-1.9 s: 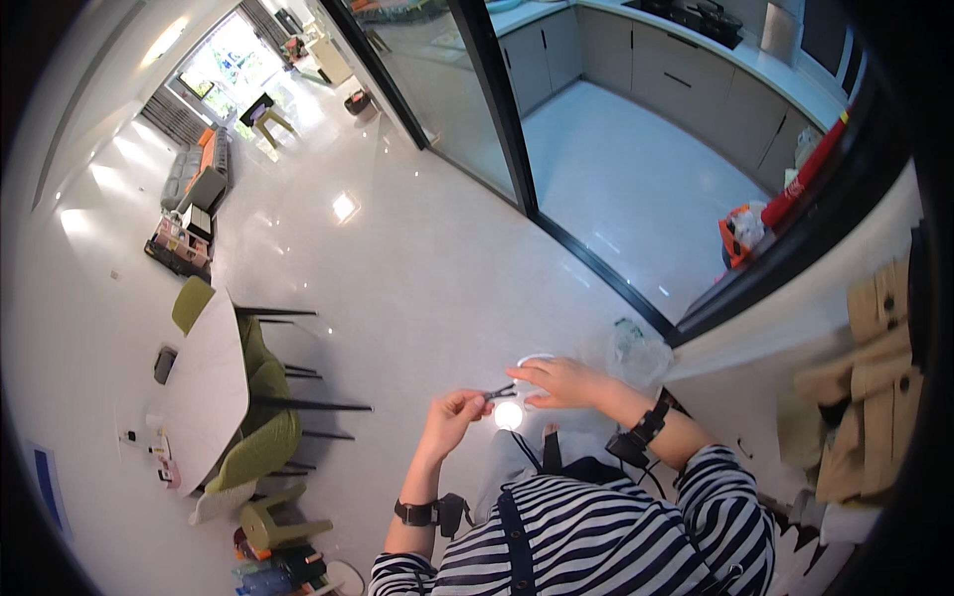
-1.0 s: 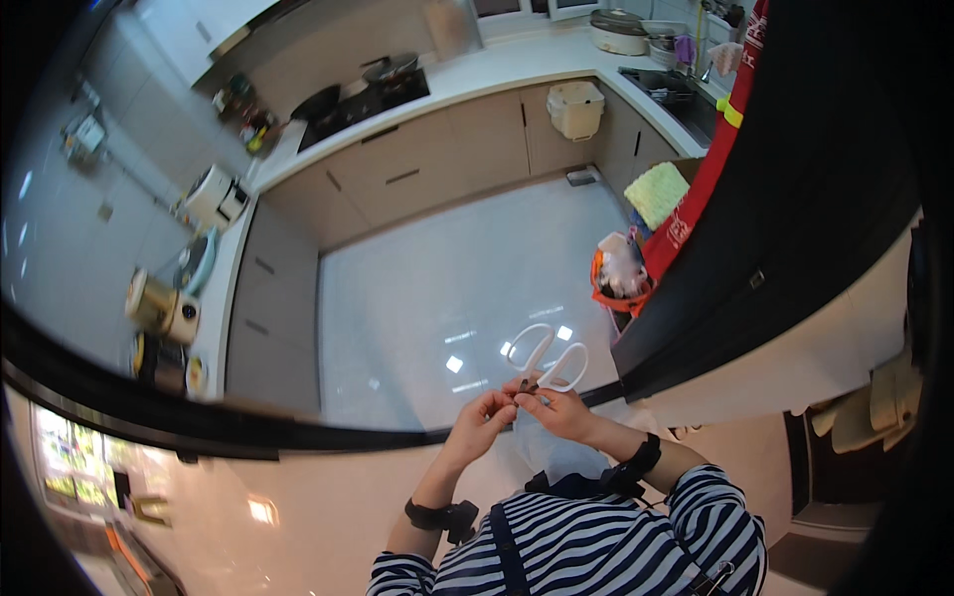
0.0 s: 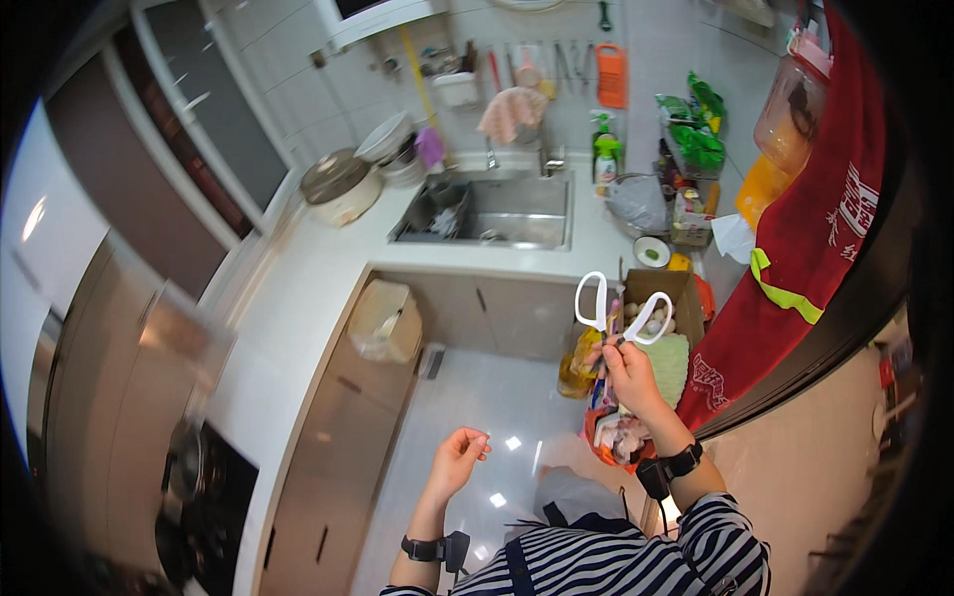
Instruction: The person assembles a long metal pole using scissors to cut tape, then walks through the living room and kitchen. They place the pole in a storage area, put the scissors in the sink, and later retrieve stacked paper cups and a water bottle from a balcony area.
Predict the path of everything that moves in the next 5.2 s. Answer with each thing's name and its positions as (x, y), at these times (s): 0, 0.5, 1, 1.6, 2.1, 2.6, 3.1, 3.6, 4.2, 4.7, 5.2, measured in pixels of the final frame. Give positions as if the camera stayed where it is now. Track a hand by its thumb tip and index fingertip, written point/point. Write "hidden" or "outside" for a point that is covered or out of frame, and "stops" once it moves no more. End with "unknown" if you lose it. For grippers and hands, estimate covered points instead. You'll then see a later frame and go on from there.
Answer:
white-handled scissors: (616, 326) (619, 188) (599, 91) (599, 25) (607, 32) (611, 36) (611, 36) hidden hidden hidden hidden
left hand: (482, 438)/(486, 440) (489, 283)/(491, 287) (504, 142)/(506, 135) (524, 121)/(516, 96) (524, 123)/(516, 94) (526, 120)/(518, 92) (577, 237)/(584, 233) (616, 448)/(609, 450) (727, 568)/(720, 570) outside unknown
right hand: (606, 347)/(597, 349) (610, 195)/(600, 202) (593, 96)/(592, 95) (598, 26)/(598, 28) (607, 40)/(608, 42) (600, 91)/(605, 91) (619, 288)/(623, 287) outside outside unknown

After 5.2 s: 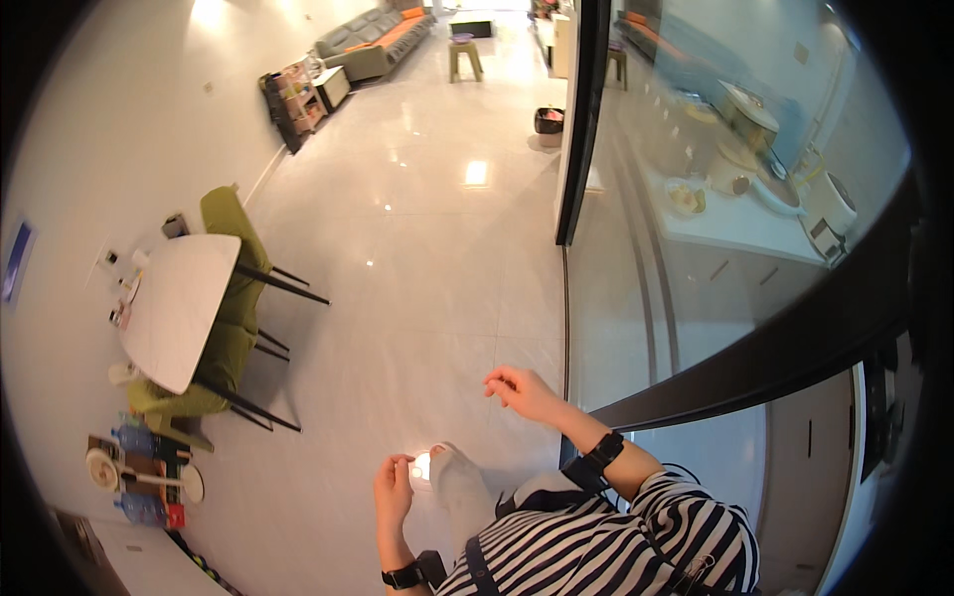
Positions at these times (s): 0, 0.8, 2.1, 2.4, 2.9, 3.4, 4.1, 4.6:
left hand: (403, 459)/(413, 461) (375, 192)/(381, 195) (413, 65)/(415, 68) (412, 54)/(415, 56) (410, 43)/(412, 44) (395, 35)/(398, 36) (394, 26)/(395, 27) (393, 20)/(395, 20)
right hand: (493, 384)/(490, 386) (479, 164)/(476, 168) (474, 54)/(473, 57) (469, 45)/(468, 48) (469, 34)/(469, 36) (433, 22)/(432, 23) (441, 16)/(441, 17) (430, 11)/(431, 12)

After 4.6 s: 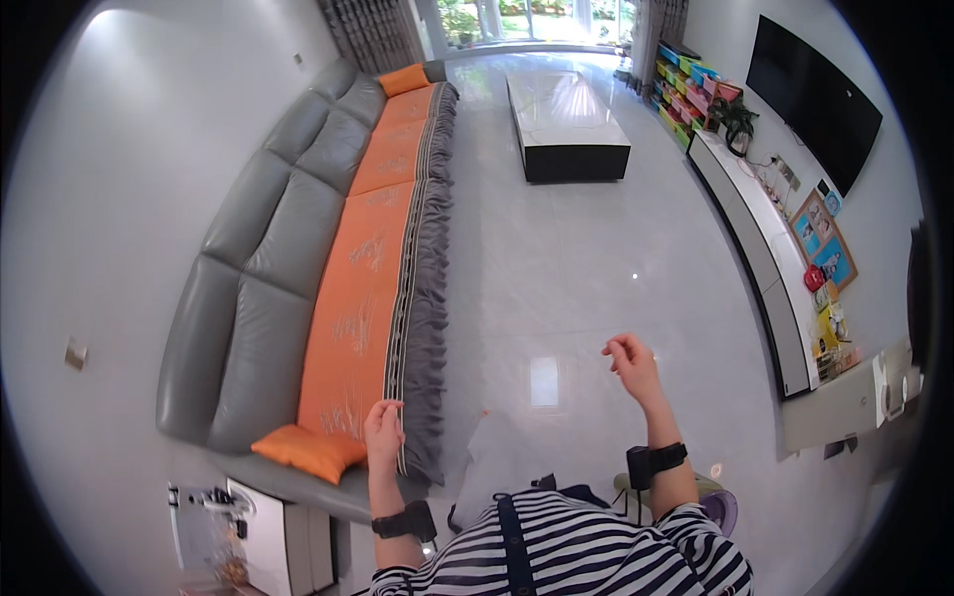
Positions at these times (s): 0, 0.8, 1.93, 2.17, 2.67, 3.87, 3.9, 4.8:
black washing machine lid: hidden hidden (419, 15) (419, 15) (419, 15) (401, 15) (400, 16) (385, 18)
left hand: (390, 404)/(399, 405) (400, 160)/(394, 158) (437, 57)/(435, 56) (437, 47)/(436, 47) (447, 32)/(447, 32) (422, 24)/(421, 25) (422, 24)/(421, 25) (414, 33)/(406, 34)
right hand: (615, 343)/(612, 346) (541, 123)/(541, 128) (490, 47)/(491, 49) (489, 39)/(489, 41) (499, 28)/(501, 28) (417, 28)/(408, 26) (416, 29)/(406, 27) (387, 31)/(382, 29)

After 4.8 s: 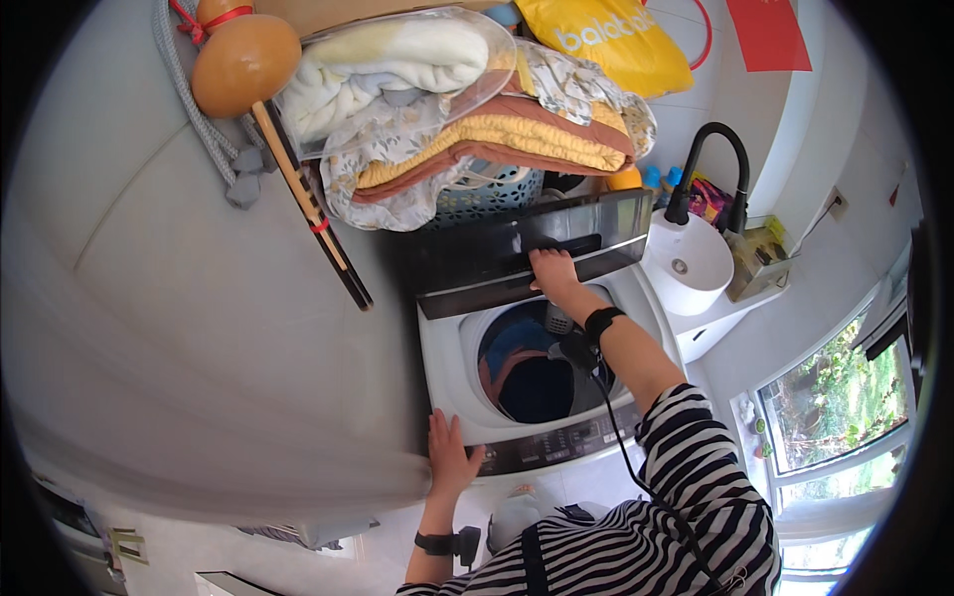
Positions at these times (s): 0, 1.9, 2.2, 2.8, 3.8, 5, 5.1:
left hand: (483, 446)/(456, 416) outside unknown

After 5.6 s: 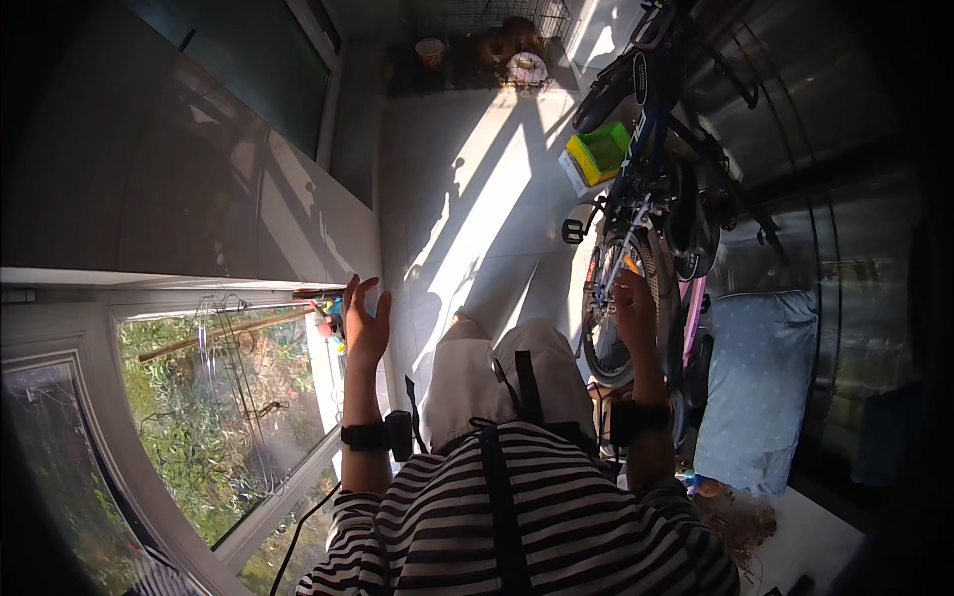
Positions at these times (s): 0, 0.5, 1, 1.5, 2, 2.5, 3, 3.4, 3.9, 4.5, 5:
stack of green and yellow plastic baskets: (598, 155) (598, 155) (598, 155) (598, 155) (598, 155) (598, 155) (598, 155) (605, 167) (607, 152) (613, 137) (613, 144)
left hand: (385, 297)/(373, 281) (389, 144)/(380, 139) (431, 42)/(424, 39) (464, 1)/outside outside/(481, 0) (506, 56)/(504, 57) (550, 128)/(549, 124) (562, 134)/(567, 121) stops
right hand: (617, 287)/(619, 278) (610, 146)/(611, 138) (642, 86)/(645, 83) (639, 79)/(646, 82) (631, 77)/(635, 77) (587, 139)/(587, 147) (569, 186)/(561, 192) (582, 185)/(578, 190) (594, 176)/(596, 181) (615, 154)/(608, 162) (611, 160)/(611, 165)

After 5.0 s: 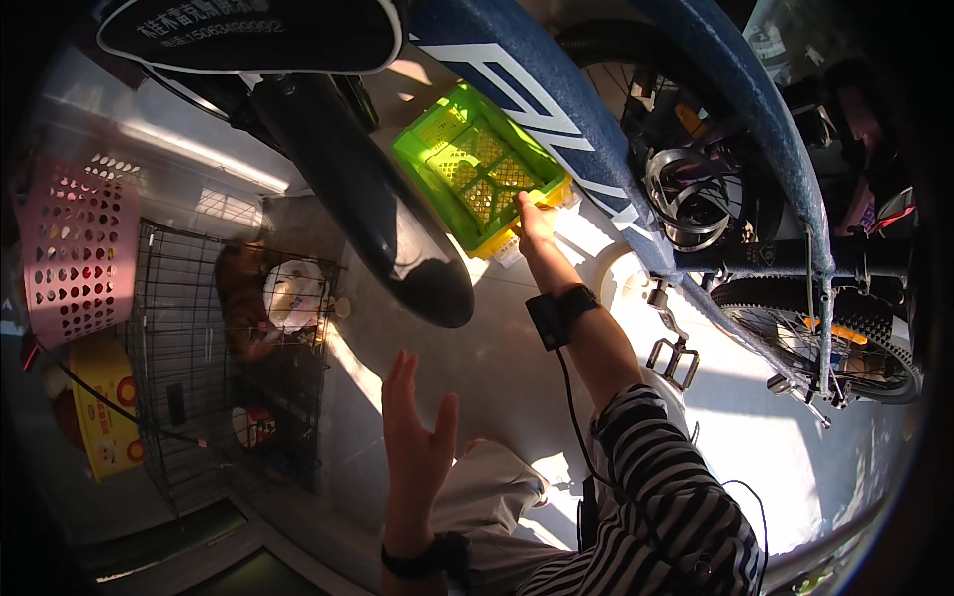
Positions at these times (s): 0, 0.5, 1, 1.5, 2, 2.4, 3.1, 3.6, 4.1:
stack of green and yellow plastic baskets: (479, 170) (499, 173) (498, 175) (498, 171) (487, 162) (490, 173) (479, 166) (485, 162) (497, 162)
left hand: (453, 396)/(413, 358) (450, 396)/(409, 356) (456, 394)/(418, 353) (461, 394)/(424, 355) (455, 415)/(421, 377) (464, 418)/(426, 380) (477, 417)/(443, 377) (481, 420)/(444, 380) (491, 416)/(454, 378)
right hand: (517, 190)/(525, 191) (543, 184)/(543, 188) (545, 188)/(545, 194) (536, 232)/(545, 230) (502, 231)/(529, 212) (543, 224)/(552, 206) (513, 226)/(538, 176) (521, 218)/(529, 196) (527, 212)/(533, 176)

